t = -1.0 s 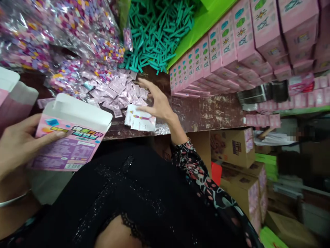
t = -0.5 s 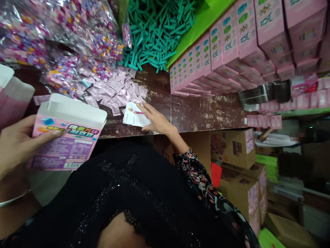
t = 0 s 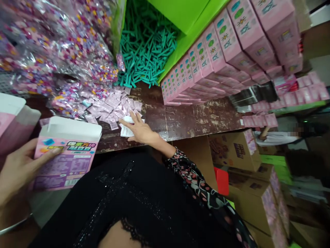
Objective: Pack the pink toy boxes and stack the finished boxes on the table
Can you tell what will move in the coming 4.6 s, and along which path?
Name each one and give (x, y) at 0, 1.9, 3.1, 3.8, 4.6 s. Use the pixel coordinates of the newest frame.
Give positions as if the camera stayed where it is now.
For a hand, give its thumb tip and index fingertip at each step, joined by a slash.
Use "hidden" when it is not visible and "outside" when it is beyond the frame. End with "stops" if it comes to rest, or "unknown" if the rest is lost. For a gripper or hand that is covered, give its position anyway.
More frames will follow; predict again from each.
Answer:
pink toy box: hidden (79, 146) (69, 155) (65, 157) (86, 136)
white plastic pegboard: hidden hidden hidden outside (65, 111)
right hand: (130, 138)/(118, 120) (100, 111)/(114, 104) outside outside (76, 106)/(89, 109)

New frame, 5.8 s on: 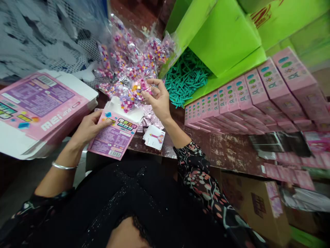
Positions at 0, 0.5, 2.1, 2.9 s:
pink toy box: (115, 131) (123, 130) (132, 147) (133, 149)
bag of colorful beads: (132, 94) (131, 107) hidden hidden
left hand: (117, 120)/(113, 116) (121, 121)/(116, 117) (120, 119)/(114, 125) (127, 141)/(129, 133)
right hand: (137, 88)/(143, 81) (131, 108)/(136, 102) (138, 129)/(146, 129) (142, 137)/(131, 132)

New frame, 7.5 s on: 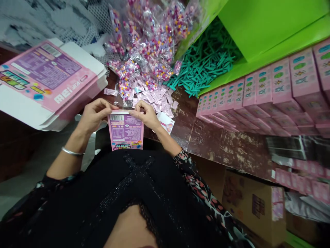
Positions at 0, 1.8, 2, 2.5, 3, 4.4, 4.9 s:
pink toy box: (126, 130) hidden (106, 127) (115, 128) (105, 130) stops
white instruction card: (166, 123) (164, 124) (165, 125) (142, 114) hidden hidden hidden
teal plastic tool: hidden hidden hidden hidden hidden (177, 85) (168, 80)
right hand: (125, 112)/(135, 112) (160, 135)/(162, 127) (162, 132)/(162, 131) (134, 113)/(136, 117) (147, 98)/(147, 97) (179, 91)/(177, 92) unknown

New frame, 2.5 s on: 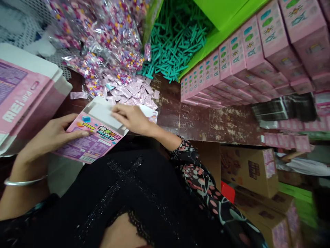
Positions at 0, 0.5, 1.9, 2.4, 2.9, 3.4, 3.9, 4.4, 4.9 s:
pink toy box: (93, 134) (84, 139) (86, 137) (85, 139) (84, 139) (89, 122) (105, 119) (104, 113) (89, 111)
teal plastic tool: hidden hidden (153, 73) (140, 69) (122, 63) (93, 55) (104, 93) hidden hidden
white plastic pegboard: hidden hidden hidden hidden hidden (87, 70) (97, 85) hidden hidden
left hand: (92, 130)/(90, 125) (84, 131)/(84, 127) (83, 128)/(87, 125) (83, 127)/(89, 126) (82, 127)/(88, 126) (83, 111)/(86, 112) (101, 110)/(98, 105) (97, 107)/(93, 104) (82, 106)/(78, 104)
right hand: (106, 113)/(112, 117) (125, 95)/(125, 93) (156, 79)/(155, 81) unknown

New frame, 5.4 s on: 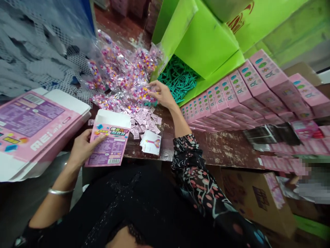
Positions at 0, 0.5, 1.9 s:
pink toy box: (108, 141) (118, 141) (121, 147)
bag of colorful beads: (141, 93) (131, 119) hidden
left hand: (109, 134)/(102, 133) (117, 135)/(112, 130) (113, 140)/(104, 130)
right hand: (147, 94)/(147, 89) (131, 113)/(129, 114) (129, 135)/(130, 124)

